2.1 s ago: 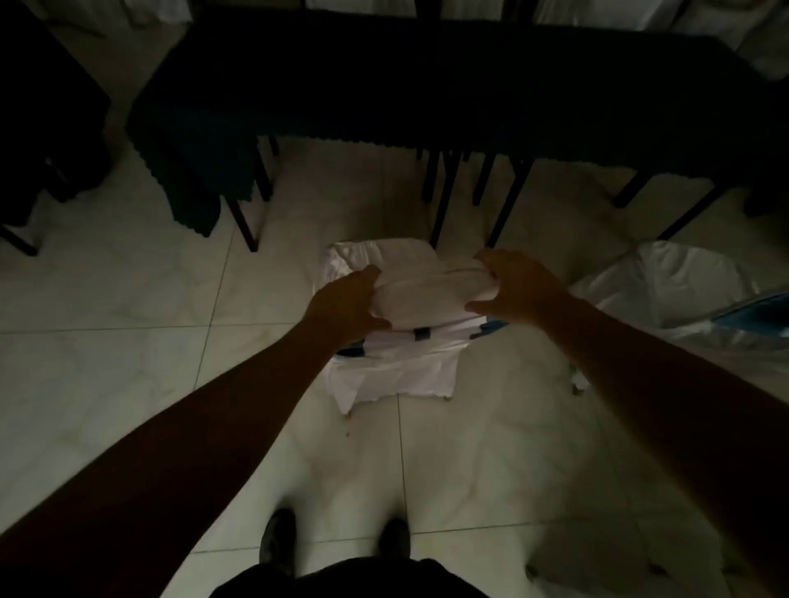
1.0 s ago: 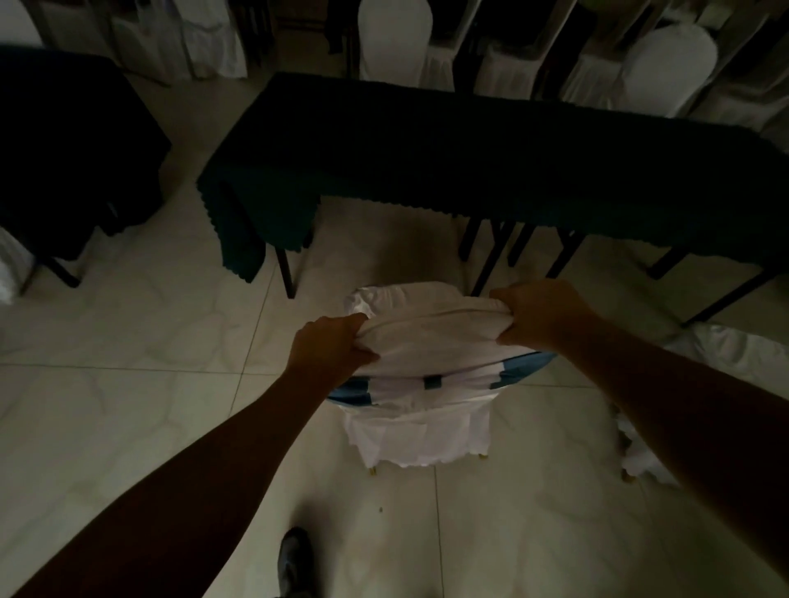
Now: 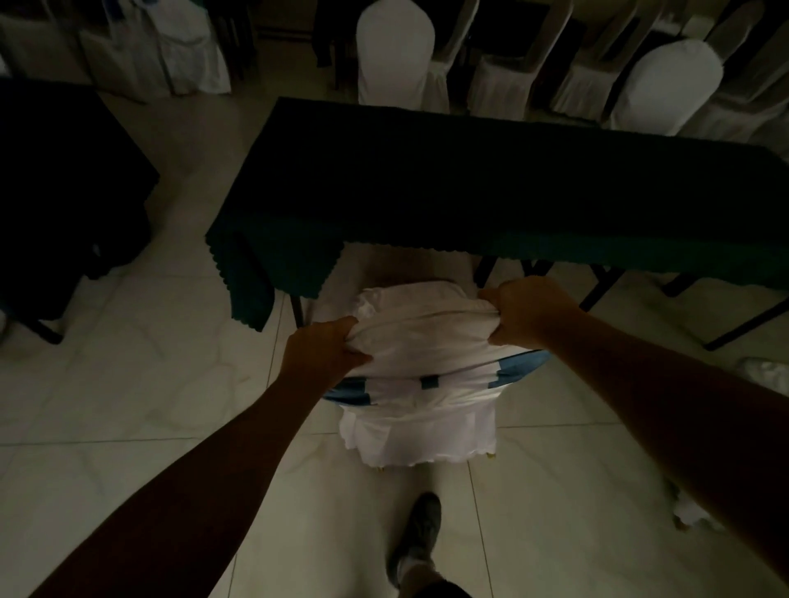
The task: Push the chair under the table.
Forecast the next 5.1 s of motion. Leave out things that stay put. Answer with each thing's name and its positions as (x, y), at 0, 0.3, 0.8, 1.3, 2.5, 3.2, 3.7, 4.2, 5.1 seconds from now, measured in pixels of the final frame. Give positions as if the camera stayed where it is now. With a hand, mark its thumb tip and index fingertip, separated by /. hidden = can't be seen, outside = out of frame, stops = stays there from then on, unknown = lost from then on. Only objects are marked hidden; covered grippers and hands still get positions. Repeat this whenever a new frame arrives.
white-covered chair with blue sash: (422, 376) (432, 317) (430, 268) (392, 242) (407, 241) (410, 324) stops
left hand: (373, 356)/(353, 339) (386, 300)/(368, 285) (388, 248)/(371, 232) (359, 218)/(346, 203) (373, 222)/(363, 209) (443, 198)/(441, 149) (674, 256)/(689, 197) outside outside
right hand: (490, 336)/(476, 291) (487, 285)/(477, 255) (477, 241)/(471, 221) (441, 222)/(439, 200) (452, 226)/(456, 209) (472, 204)/(507, 159) (730, 290)/outside outside outside

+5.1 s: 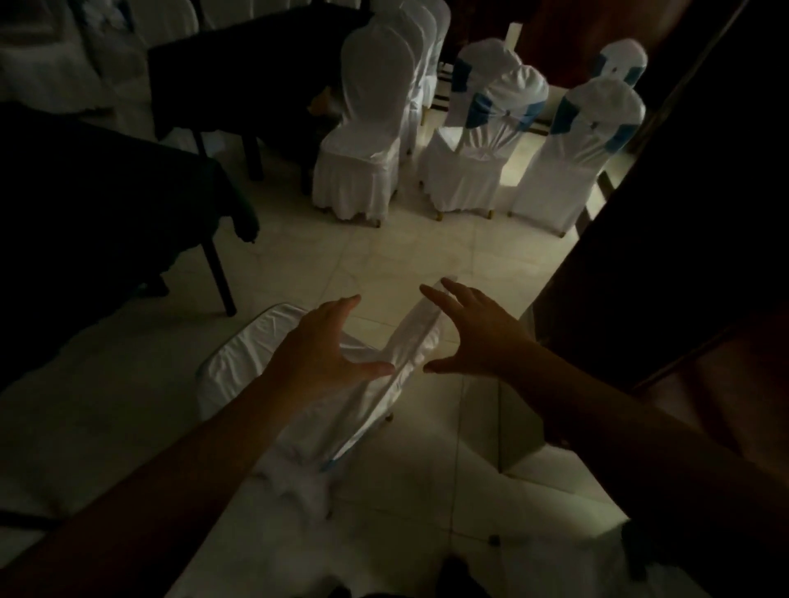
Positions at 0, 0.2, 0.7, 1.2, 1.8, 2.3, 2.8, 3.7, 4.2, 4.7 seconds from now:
white-covered chair with blue sash: (327, 401) (327, 401) (320, 392) (308, 387) (257, 386) (227, 380) (198, 364) (153, 352) (137, 352) (142, 350)
left hand: (391, 366)/(357, 292) (405, 355)/(362, 293) (403, 386)/(384, 365) (361, 376)/(340, 365) (241, 407)/(214, 392) (173, 395)/(134, 386) (145, 333)/(113, 334) (75, 268)/(32, 266) (35, 260)/outside (45, 249)/(4, 238)
right hand: (422, 370)/(425, 280) (440, 353)/(424, 275) (439, 318)/(430, 293) (402, 305)/(384, 284) (308, 305)/(282, 287) (244, 298)/(215, 280) (199, 251)/(170, 236) (142, 208)/(112, 191) (121, 211)/(90, 191) (120, 203)/(95, 183)

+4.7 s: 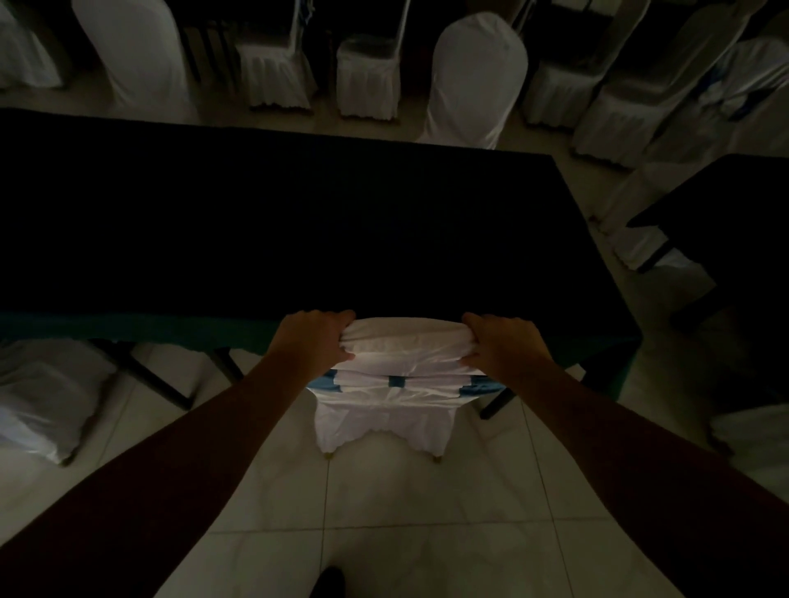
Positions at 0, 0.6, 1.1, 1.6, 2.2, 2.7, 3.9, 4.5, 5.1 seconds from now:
white-covered chair with blue sash: (392, 385) (398, 391) (426, 376) stops
left hand: (356, 352)/(349, 318) (358, 362)/(347, 328) (435, 377)/(433, 309) (678, 325)/(664, 259) outside outside/(756, 130) (637, 40)/(607, 36) (566, 10)/(543, 7) outside
right hand: (461, 357)/(466, 322) (465, 369)/(470, 336) (495, 362)/(522, 312) (736, 340)/(781, 287) outside outside (654, 36)/(646, 20) (573, 10)/(560, 0) outside

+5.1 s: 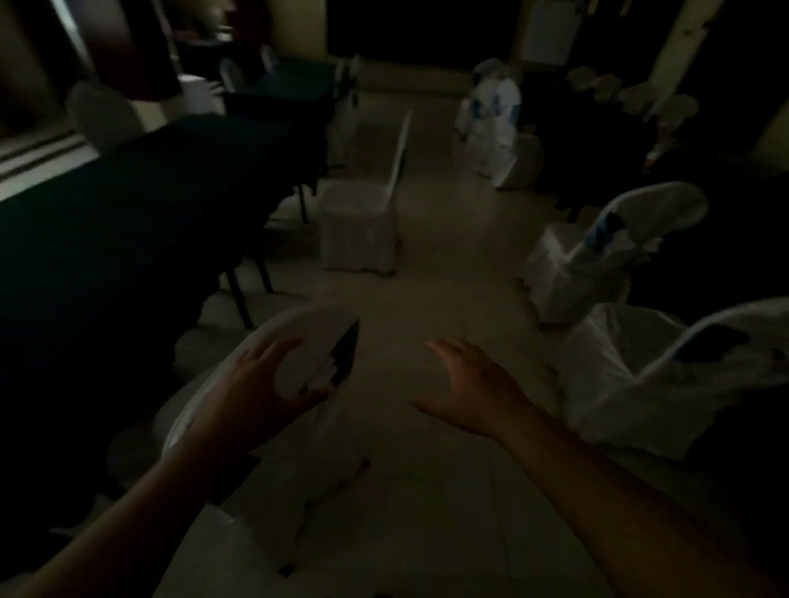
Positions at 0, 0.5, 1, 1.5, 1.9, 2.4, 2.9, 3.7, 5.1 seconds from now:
white-covered chair with blue sash: (265, 432) (265, 432) (281, 423) (277, 422) (269, 404) (253, 375) (240, 326) (194, 284) (154, 251)
left hand: (328, 394)/(299, 333) (265, 375)/(208, 340) (263, 394)/(210, 372) (241, 390)/(206, 389) (218, 372)/(180, 376) (198, 348)/(164, 355) (204, 290)/(178, 305) (151, 260)/(124, 261) (121, 267)/(98, 260)
right hand: (411, 400)/(428, 336) (326, 333)/(315, 284) (316, 338)/(299, 306) (305, 335)/(292, 313) (281, 319)/(277, 297) (253, 294)/(244, 276) (238, 253)/(225, 244) (186, 225)/(172, 214) (159, 232)/(149, 216)

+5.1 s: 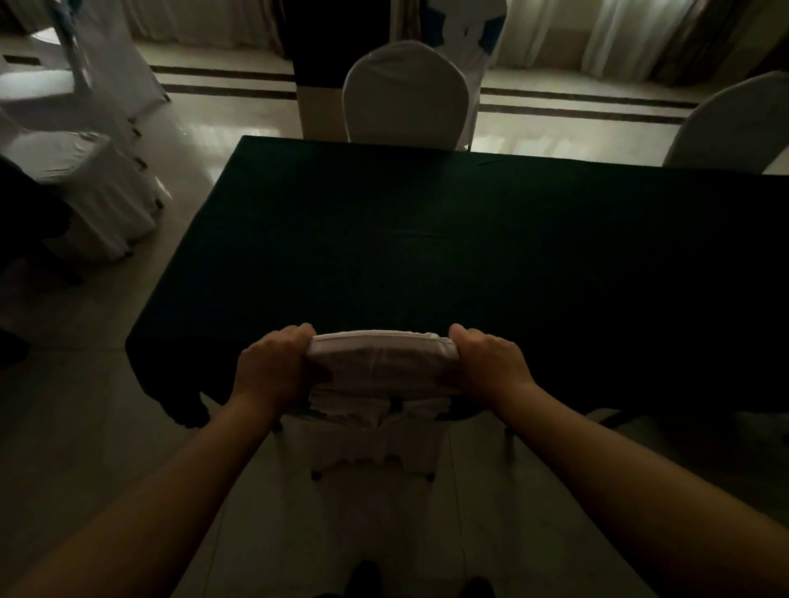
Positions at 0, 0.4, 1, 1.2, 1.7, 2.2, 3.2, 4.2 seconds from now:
white-covered chair with blue sash: (380, 401) (368, 394) (469, 444) stops
left hand: (331, 376)/(310, 354) (418, 390)/(409, 315) outside outside unknown
right hand: (439, 375)/(456, 350) (495, 419)/(533, 352) outside outside unknown

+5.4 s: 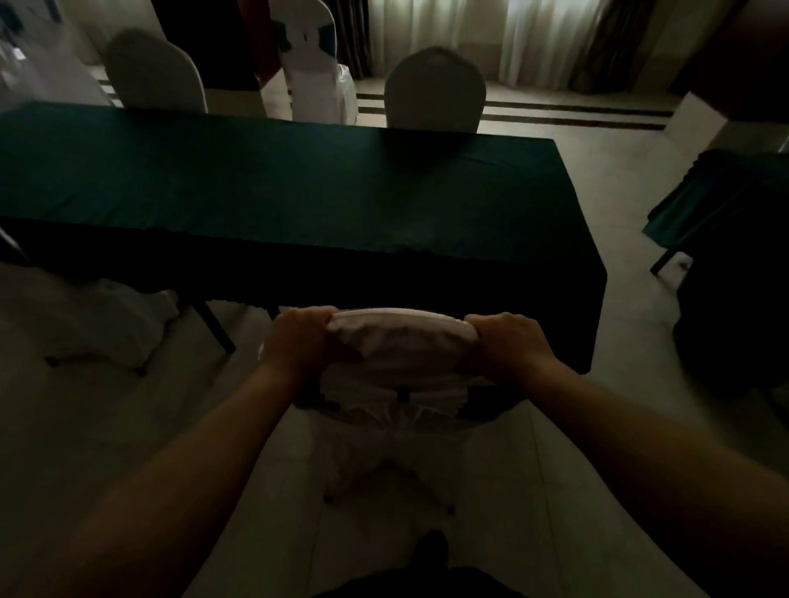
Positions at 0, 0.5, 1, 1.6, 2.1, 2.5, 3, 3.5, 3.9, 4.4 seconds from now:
white-covered chair with blue sash: (397, 401) (396, 372) (397, 341) (394, 333) (393, 320) (396, 317) (405, 317) (420, 320) (414, 320) (420, 316)
left hand: (368, 355)/(331, 335) (372, 305)/(345, 295) (360, 247)/(340, 242) (362, 243)/(341, 237) (338, 240)/(338, 220) (339, 236)/(335, 225) (358, 233)/(355, 218) (374, 237)/(372, 227) (370, 237)/(366, 227) (377, 231)/(376, 226)
right hand: (451, 364)/(468, 339) (447, 312)/(459, 296) (424, 263)/(436, 247) (424, 255)/(435, 240) (404, 252)/(411, 224) (420, 248)/(419, 236) (437, 246)/(436, 235) (456, 248)/(454, 235) (452, 247)/(450, 235) (459, 244)/(456, 232)

